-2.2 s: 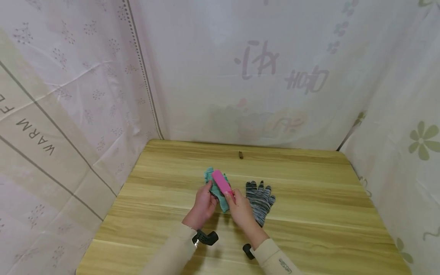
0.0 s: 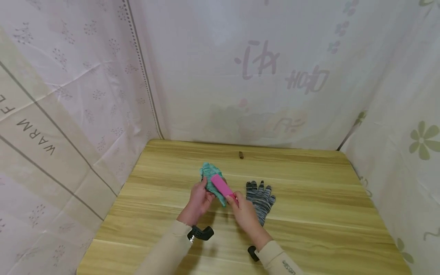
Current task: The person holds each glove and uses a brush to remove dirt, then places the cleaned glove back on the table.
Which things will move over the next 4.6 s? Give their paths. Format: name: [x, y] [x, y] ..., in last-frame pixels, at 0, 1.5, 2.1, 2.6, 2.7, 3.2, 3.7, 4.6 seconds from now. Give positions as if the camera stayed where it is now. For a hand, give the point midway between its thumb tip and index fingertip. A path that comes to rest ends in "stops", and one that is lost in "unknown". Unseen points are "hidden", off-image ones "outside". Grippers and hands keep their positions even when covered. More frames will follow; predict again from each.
pink brush: [223, 186] [220, 178] [227, 183] [232, 182] [233, 182] [224, 182] [226, 182] [229, 185]
right hand: [236, 198] [232, 189] [238, 196] [243, 193] [243, 193] [235, 193] [236, 194] [240, 196]

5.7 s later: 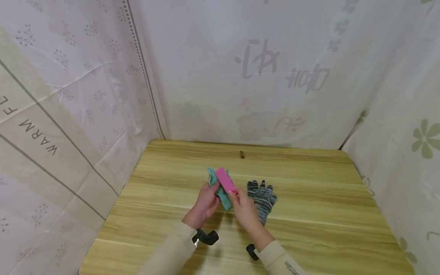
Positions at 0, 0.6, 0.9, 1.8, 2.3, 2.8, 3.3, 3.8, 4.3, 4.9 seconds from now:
pink brush: [225, 181] [230, 184] [231, 184] [235, 183] [225, 184] [230, 184] [233, 184] [241, 182] [227, 180] [232, 183]
right hand: [237, 193] [242, 197] [243, 197] [245, 195] [237, 196] [242, 197] [244, 197] [251, 194] [238, 192] [243, 196]

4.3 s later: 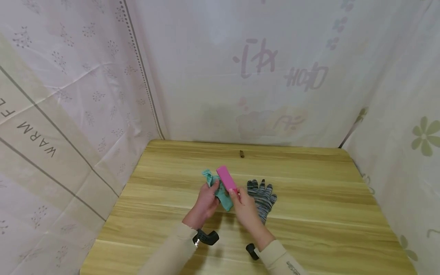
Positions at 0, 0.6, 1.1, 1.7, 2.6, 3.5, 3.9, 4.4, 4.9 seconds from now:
pink brush: [227, 180] [232, 183] [235, 183] [238, 182] [230, 185] [234, 184] [231, 180] [228, 182] [232, 182]
right hand: [238, 192] [243, 196] [247, 195] [248, 194] [243, 197] [247, 197] [242, 192] [240, 194] [244, 194]

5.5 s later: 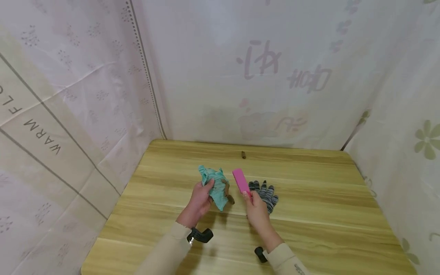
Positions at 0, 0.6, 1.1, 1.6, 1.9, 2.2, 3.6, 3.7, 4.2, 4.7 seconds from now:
pink brush: [241, 182] [230, 178] [233, 179] [242, 179] [238, 179] [229, 178] [241, 183] [242, 181] [230, 179] [230, 183]
left hand: [222, 178] [233, 182] [230, 181] [223, 176] [224, 177] [228, 180] [223, 176] stops
right hand: [252, 194] [241, 189] [244, 190] [253, 191] [249, 191] [242, 190] [252, 195] [252, 194] [241, 192] [242, 195]

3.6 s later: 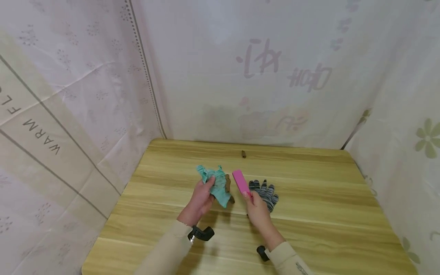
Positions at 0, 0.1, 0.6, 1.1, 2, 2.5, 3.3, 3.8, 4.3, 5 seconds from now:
pink brush: [241, 183] [241, 181] [230, 179] [229, 183] [232, 180] [231, 180] [229, 180] [229, 180] [231, 179] [239, 184]
right hand: [252, 195] [252, 193] [241, 192] [242, 195] [243, 193] [243, 192] [241, 192] [241, 193] [242, 192] [247, 196]

